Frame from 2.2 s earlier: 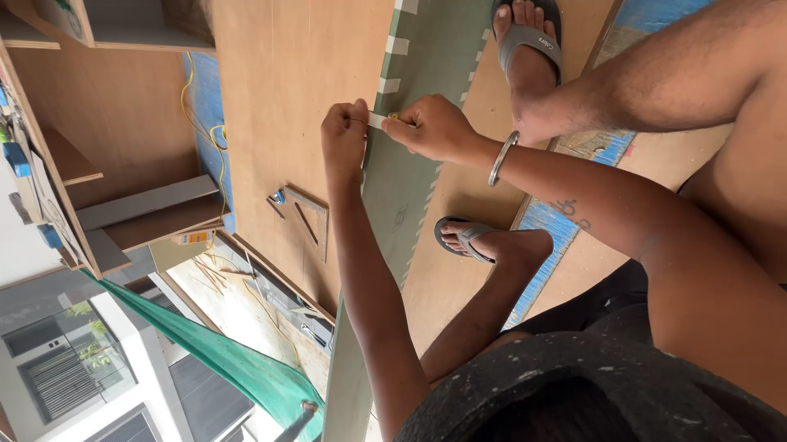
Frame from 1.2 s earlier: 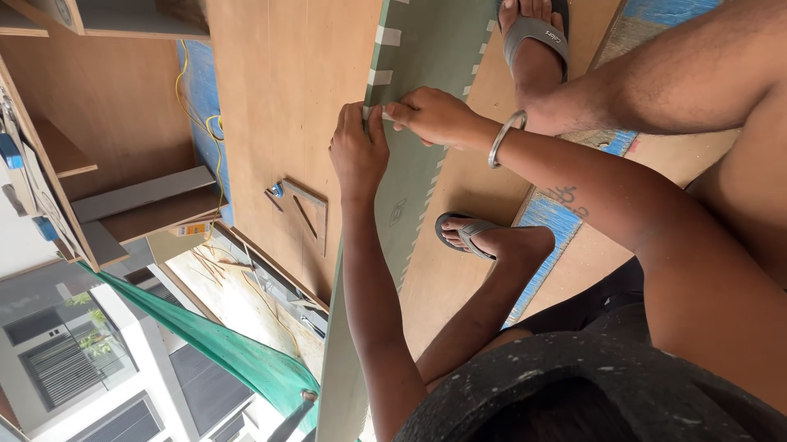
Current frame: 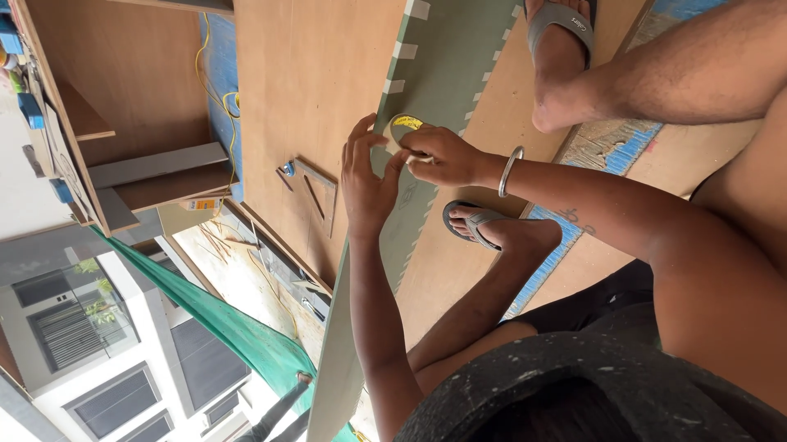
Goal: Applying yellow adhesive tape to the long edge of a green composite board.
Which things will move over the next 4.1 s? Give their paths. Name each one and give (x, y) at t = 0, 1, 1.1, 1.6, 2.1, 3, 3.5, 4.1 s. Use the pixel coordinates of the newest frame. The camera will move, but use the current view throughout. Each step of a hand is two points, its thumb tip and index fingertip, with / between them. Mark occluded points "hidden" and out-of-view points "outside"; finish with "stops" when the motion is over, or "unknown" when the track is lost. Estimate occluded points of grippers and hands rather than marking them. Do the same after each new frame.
roll of yellow masking tape: (408, 134) (411, 129) (411, 130) (419, 127) (428, 160) (402, 174) (401, 152) (414, 84)
long green composite board: (403, 209) (399, 201) (398, 201) (400, 207) (405, 207) (389, 208) (390, 201) (403, 172)
left hand: (405, 150)/(384, 141) (387, 108)/(402, 118) (396, 112)/(406, 114) (388, 127)/(385, 139) (401, 119)/(390, 128) (348, 273)/(340, 286) (354, 257)/(344, 275) (375, 179)/(347, 167)
right hand: (413, 162)/(413, 161) (397, 134)/(429, 162) (398, 137)/(431, 162) (387, 132)/(430, 154) (413, 142)/(428, 158) (396, 164)/(407, 182) (397, 144)/(408, 164) (420, 106)/(415, 107)

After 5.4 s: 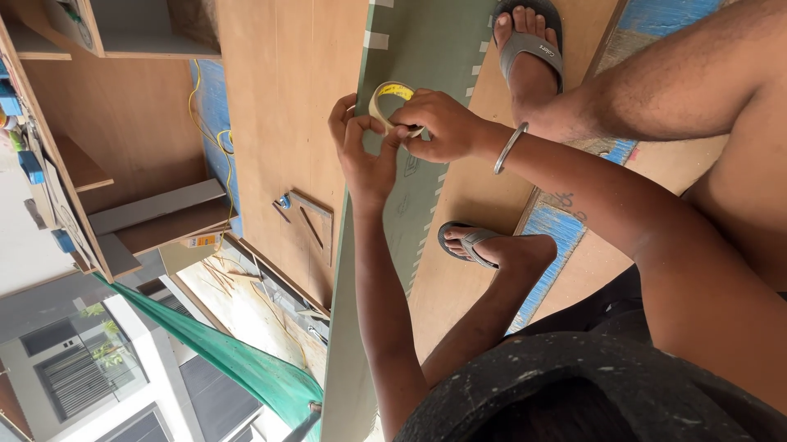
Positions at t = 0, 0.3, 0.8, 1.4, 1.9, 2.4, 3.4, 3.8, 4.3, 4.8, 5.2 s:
roll of yellow masking tape: (393, 107) (398, 88) (412, 78) (416, 72) (416, 93) (402, 119) (404, 112) (404, 107) (416, 107) (422, 133) (392, 148)
left hand: (405, 124)/(378, 125) (362, 74)/(355, 86) (379, 61)/(390, 71) (379, 69)/(378, 77) (396, 70)/(382, 86) (384, 109)/(351, 85) (357, 95)/(351, 112) (380, 96)/(391, 105) (376, 108)/(379, 121) (391, 104)/(374, 120) (376, 125)/(364, 117)
right hand: (406, 144)/(399, 134) (390, 107)/(421, 121) (390, 79)/(425, 105) (385, 77)/(433, 103) (404, 69)/(426, 95) (406, 134)/(394, 135) (393, 119)/(423, 138) (389, 113)/(423, 139) (385, 114)/(430, 134) (403, 104)/(417, 129) (390, 146)/(403, 170)

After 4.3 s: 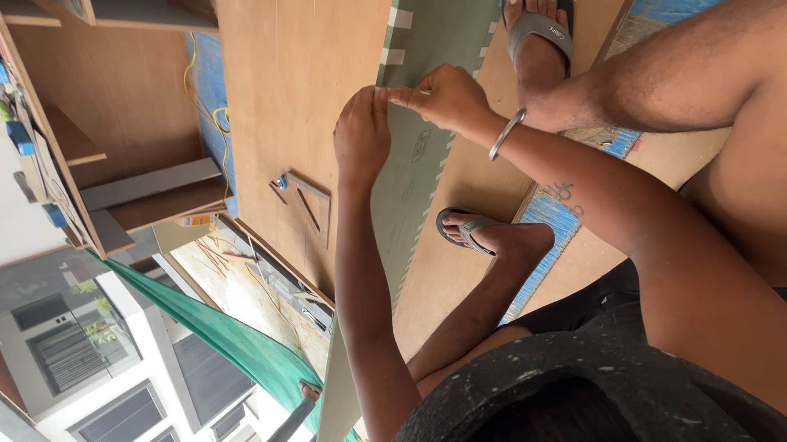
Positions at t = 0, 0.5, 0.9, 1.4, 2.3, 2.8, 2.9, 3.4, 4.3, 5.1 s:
roll of yellow masking tape: (422, 92) (427, 119) (395, 134) (401, 133) (407, 123) (413, 126) (415, 130) (406, 173) (399, 154) (414, 148)
long green composite board: (401, 196) (408, 197) (399, 204) (402, 214) (399, 200) (403, 203) (403, 202) (404, 213) (392, 223) (395, 215)
left hand: (380, 91)/(382, 105) (395, 87)/(378, 104) (380, 109)/(368, 100) (405, 148)/(383, 151) (393, 117)/(396, 115) (380, 125)/(378, 133) (383, 118)/(374, 128) (392, 119)/(375, 122) (380, 154)/(372, 150) (386, 148)/(391, 146)
right hand: (389, 98)/(435, 120) (408, 88)/(422, 115) (394, 132)/(406, 157) (406, 162)/(414, 161) (391, 129)/(425, 153) (385, 127)/(416, 151) (388, 121)/(407, 148) (396, 161)/(408, 179) (397, 185)/(423, 187) (388, 155)/(430, 173)

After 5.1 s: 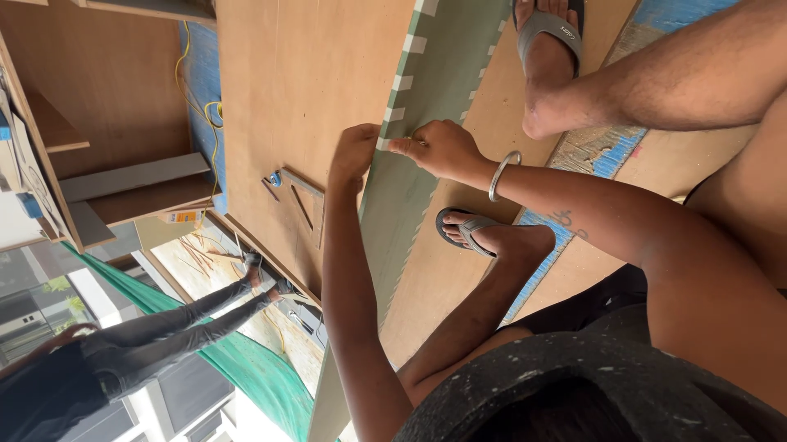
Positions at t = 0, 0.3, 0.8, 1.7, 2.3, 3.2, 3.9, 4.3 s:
roll of yellow masking tape: (416, 140) (414, 140) (421, 169) (397, 171) (400, 172) (397, 173) (395, 170) (401, 167)
long green composite board: (393, 209) (398, 213) (401, 211) (397, 236) (400, 237) (400, 237) (389, 231) (387, 230)
left hand: (386, 140)/(390, 139) (384, 143)/(383, 151) (393, 132)/(380, 143) (401, 192)/(382, 193) (410, 191)/(379, 185) (389, 199)/(380, 197) (353, 156)/(349, 167) (386, 158)/(390, 159)
right hand: (389, 147)/(431, 166) (386, 142)/(412, 160) (400, 141)/(413, 158) (403, 203)/(408, 197) (412, 199)/(418, 197) (399, 202)/(412, 197) (381, 176)/(413, 201) (381, 176)/(424, 193)

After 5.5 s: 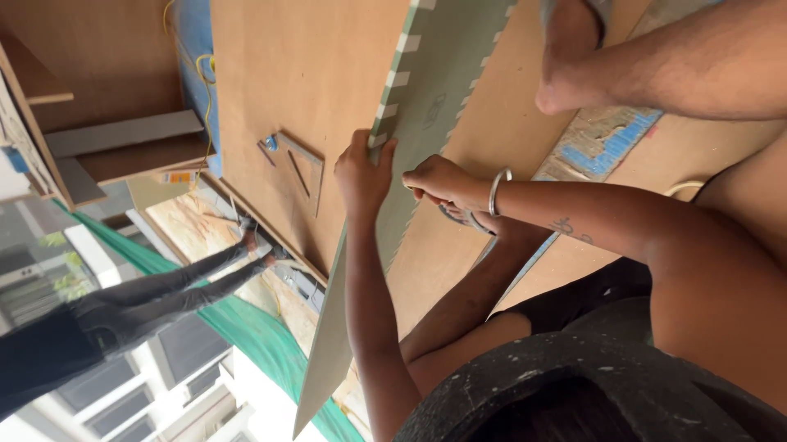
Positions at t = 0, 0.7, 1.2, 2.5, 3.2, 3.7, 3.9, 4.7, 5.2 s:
roll of yellow masking tape: (412, 187) (399, 162) (400, 153) (418, 68) (429, 23) (454, 2) (458, 4) (460, 3) (439, 57)
long green composite board: (393, 215) (382, 193) (382, 189) (421, 168) (416, 145) (414, 151) (420, 148) (429, 150) (426, 155)
left hand: (392, 138)/(373, 142) (337, 280)/(329, 285) (330, 278)/(328, 287) (430, 95)/(390, 65) (393, 3)/(376, 23) outside/(411, 2) (425, 2)/(430, 8) outside (425, 8)/outside
right hand: (405, 179)/(421, 196) (395, 156)/(406, 177) (395, 150)/(408, 168) (428, 108)/(429, 101) (420, 38)/(446, 57) (420, 4)/(463, 41) (423, 10)/(474, 40) outside/(459, 37) (436, 57)/(446, 84)

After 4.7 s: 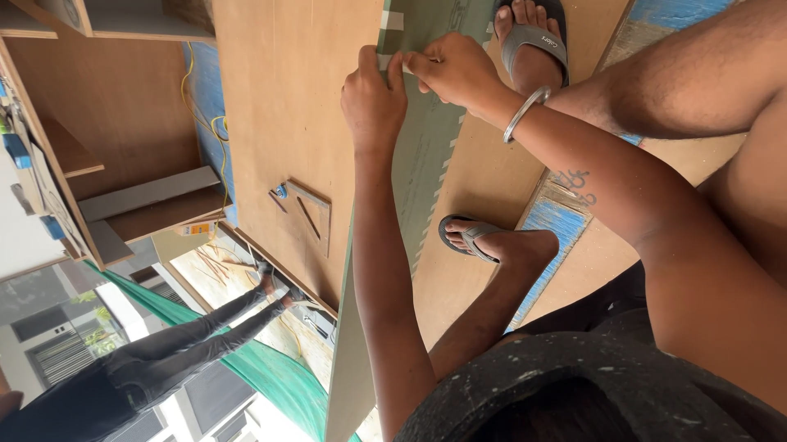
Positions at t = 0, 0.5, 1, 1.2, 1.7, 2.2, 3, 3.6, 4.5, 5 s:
roll of yellow masking tape: (427, 64) (416, 107) (403, 121) (397, 106) (422, 91) (422, 95) (436, 127) (409, 147) (421, 127) (433, 182)
long green composite board: (413, 190) (411, 196) (407, 209) (405, 203) (404, 199) (404, 207) (413, 206) (405, 222) (396, 218) (409, 226)
left hand: (397, 53)/(380, 61) (397, 69)/(374, 61) (401, 117)/(383, 123) (365, 83)/(356, 98) (383, 74)/(400, 86) (386, 95)/(386, 106) (400, 86)/(383, 93) (394, 136)/(378, 144) (384, 126)/(396, 119) (402, 120)/(386, 131)
right hand: (405, 61)/(430, 91) (413, 108)/(424, 130) (403, 144)/(413, 142) (390, 117)/(419, 139) (395, 100)/(438, 123) (395, 93)/(431, 122) (419, 113)/(425, 131) (408, 177)/(429, 175) (396, 131)/(426, 151) (412, 148)/(423, 162)

